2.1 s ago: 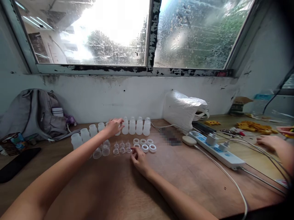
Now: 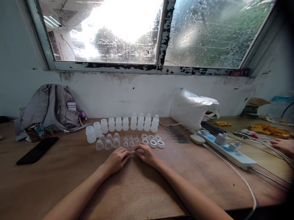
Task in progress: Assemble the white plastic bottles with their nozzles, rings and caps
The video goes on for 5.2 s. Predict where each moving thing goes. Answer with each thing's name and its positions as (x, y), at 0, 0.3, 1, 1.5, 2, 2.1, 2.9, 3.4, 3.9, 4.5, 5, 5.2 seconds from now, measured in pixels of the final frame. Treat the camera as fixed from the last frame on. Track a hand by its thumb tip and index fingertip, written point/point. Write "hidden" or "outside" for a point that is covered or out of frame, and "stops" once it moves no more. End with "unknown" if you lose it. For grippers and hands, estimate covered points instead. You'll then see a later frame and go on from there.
clear bottle nozzle: (133, 153) (134, 154) (134, 154) (132, 154) (129, 155) (129, 155) (129, 156) (130, 149) (130, 149) (131, 149) (140, 139) (145, 136)
white screw ring: (146, 142) (145, 143) (134, 152) (132, 154) (130, 155) (129, 155) (129, 156) (130, 151) (132, 149) (132, 149) (141, 141) (145, 139)
left hand: (129, 157)/(132, 156) (130, 160)/(132, 156) (128, 155)/(128, 157) (130, 158)/(130, 152) (131, 160)/(131, 153) (131, 160)/(131, 152) (130, 160)/(130, 154) (131, 156)/(130, 147) (130, 154)/(129, 150) (129, 154)/(130, 149) (128, 130)/(129, 127) (127, 121)/(127, 120)
right hand: (136, 152)/(135, 151) (142, 145)/(140, 143) (136, 156)/(135, 148) (134, 152)/(133, 152) (133, 154)/(132, 154) (134, 153)/(133, 153) (135, 152)/(134, 154) (135, 148)/(134, 143) (133, 153)/(132, 145) (133, 154)/(132, 145) (141, 145)/(146, 141) (145, 143)/(150, 135)

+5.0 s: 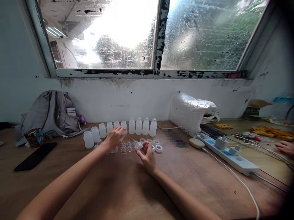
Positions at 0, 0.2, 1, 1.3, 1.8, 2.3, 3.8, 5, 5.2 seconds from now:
white plastic bottle: (124, 126) (124, 128) (130, 151) (129, 156) (126, 159) (124, 160) (122, 154) (126, 160) (125, 156)
clear bottle nozzle: (136, 144) (141, 141) (142, 141) (138, 145) (136, 146) (135, 147) (135, 153) (139, 161) (137, 153)
white screw ring: (138, 146) (143, 143) (142, 144) (137, 147) (134, 148) (133, 149) (132, 153) (137, 160) (134, 153)
left hand: (125, 135)/(126, 131) (124, 125)/(125, 124) (124, 144)/(127, 143) (128, 156)/(125, 145) (128, 159)/(130, 154) (123, 153)/(129, 158) (120, 158)/(125, 151) (122, 163)/(129, 157) (124, 161)/(125, 150)
right hand: (137, 150)/(143, 146) (141, 148)/(147, 139) (139, 147)/(142, 140) (136, 151)/(136, 143) (136, 149)/(133, 146) (136, 152)/(132, 145) (133, 152)/(131, 153) (134, 154)/(135, 163) (136, 150)/(132, 153)

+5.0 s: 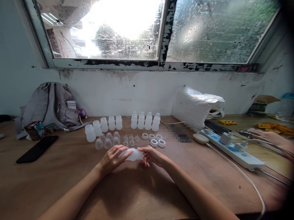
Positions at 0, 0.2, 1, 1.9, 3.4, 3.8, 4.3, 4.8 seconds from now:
white plastic bottle: (130, 155) (128, 151) (134, 158) (135, 158) (140, 142) (139, 145) (139, 148) (140, 149)
clear bottle nozzle: (143, 155) (141, 148) (144, 146) (143, 145) (127, 134) (123, 143) (122, 148) (123, 150)
white screw ring: (140, 155) (138, 148) (142, 149) (141, 148) (130, 137) (127, 144) (126, 148) (127, 150)
clear dome cap: (116, 142) (116, 142) (116, 142) (116, 142) (115, 138) (120, 143) (121, 148) (122, 150)
left hand: (125, 157)/(132, 152) (128, 155)/(129, 145) (139, 167)/(139, 156) (140, 165)/(139, 156) (112, 136)/(113, 138) (118, 140)/(117, 141) (122, 144)/(123, 144) (120, 146)/(125, 148)
right hand: (138, 149)/(138, 157) (139, 144)/(136, 147) (139, 148)/(136, 147) (138, 146)/(136, 145) (143, 140)/(143, 139) (141, 143)/(141, 142) (141, 144)/(140, 144) (142, 144)/(142, 147)

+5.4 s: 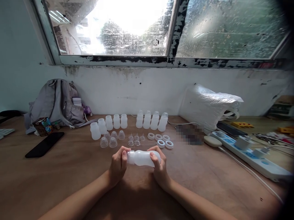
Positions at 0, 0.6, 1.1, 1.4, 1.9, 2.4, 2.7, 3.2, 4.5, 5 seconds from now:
white plastic bottle: (147, 158) (132, 121) stops
white screw ring: (132, 158) (128, 112) (133, 112) stops
clear dome cap: (128, 157) (127, 108) (133, 110) stops
clear bottle nozzle: (130, 143) (130, 143) (130, 143) (130, 143) (130, 143) (130, 143) (130, 143) (135, 147) (137, 155) (139, 155)
white screw ring: (161, 144) (161, 144) hidden hidden hidden hidden (161, 143) (161, 143) (141, 156) (141, 155)
left hand: (126, 150)/(130, 152) (132, 108)/(129, 108) (136, 110)/(134, 109) (136, 111)/(134, 111) (136, 111)/(134, 110) (137, 111)/(136, 110) (137, 139)/(136, 135) (137, 148)/(136, 144) (139, 156)/(138, 155) (137, 148)/(137, 148)
right hand: (151, 153)/(149, 155) (152, 139)/(151, 137) (155, 137)/(153, 137) (154, 138)/(153, 138) (154, 138)/(153, 138) (156, 138)/(156, 136) (162, 139)/(160, 138) (158, 144)/(163, 142) (140, 162)/(137, 153) (143, 155)/(142, 153)

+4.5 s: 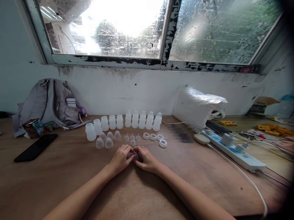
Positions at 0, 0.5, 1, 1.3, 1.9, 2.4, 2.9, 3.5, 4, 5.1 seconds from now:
clear bottle nozzle: (133, 155) (134, 154) (137, 151) (137, 152) (139, 152) (135, 149) (134, 152) (137, 152) (144, 145) (144, 144)
white screw ring: (137, 155) (136, 154) (138, 150) (139, 151) (140, 151) (136, 148) (135, 152) (138, 153) (145, 146) (145, 145)
left hand: (134, 155)/(134, 154) (133, 148)/(133, 147) (136, 159)/(138, 150) (136, 163)/(138, 151) (137, 158)/(139, 151) (134, 152)/(135, 149) (131, 150)/(133, 148) (139, 155)/(138, 150) (125, 121)/(125, 118) (123, 118)/(121, 118)
right hand: (136, 161)/(132, 152) (139, 153)/(137, 152) (139, 151)/(140, 148) (141, 152)/(141, 149) (141, 152)/(141, 149) (138, 149)/(138, 149) (138, 148)/(136, 143) (140, 147)/(138, 146) (143, 142)/(143, 141) (143, 142)/(143, 141)

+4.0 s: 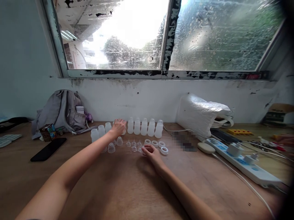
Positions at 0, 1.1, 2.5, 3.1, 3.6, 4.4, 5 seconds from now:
white plastic bottle: (123, 129) (124, 128) (132, 157) (130, 159) (128, 157) (128, 157) (131, 162)
clear bottle nozzle: (144, 151) (144, 151) (142, 148) (141, 151) (140, 154) (141, 156) (141, 148)
white screw ring: (144, 152) (144, 151) (139, 150) (138, 153) (137, 155) (138, 156) (139, 151)
left hand: (127, 128)/(127, 125) (125, 124)/(124, 124) (133, 164)/(134, 155) (132, 167)/(133, 160) (128, 163)/(130, 151) (129, 163)/(131, 152) (135, 158)/(138, 162)
right hand: (143, 148)/(144, 147) (143, 148)/(144, 148) (143, 148)/(144, 147) (143, 155)/(140, 149) (140, 154)/(140, 154) (140, 152)/(144, 159) (142, 152)/(138, 148)

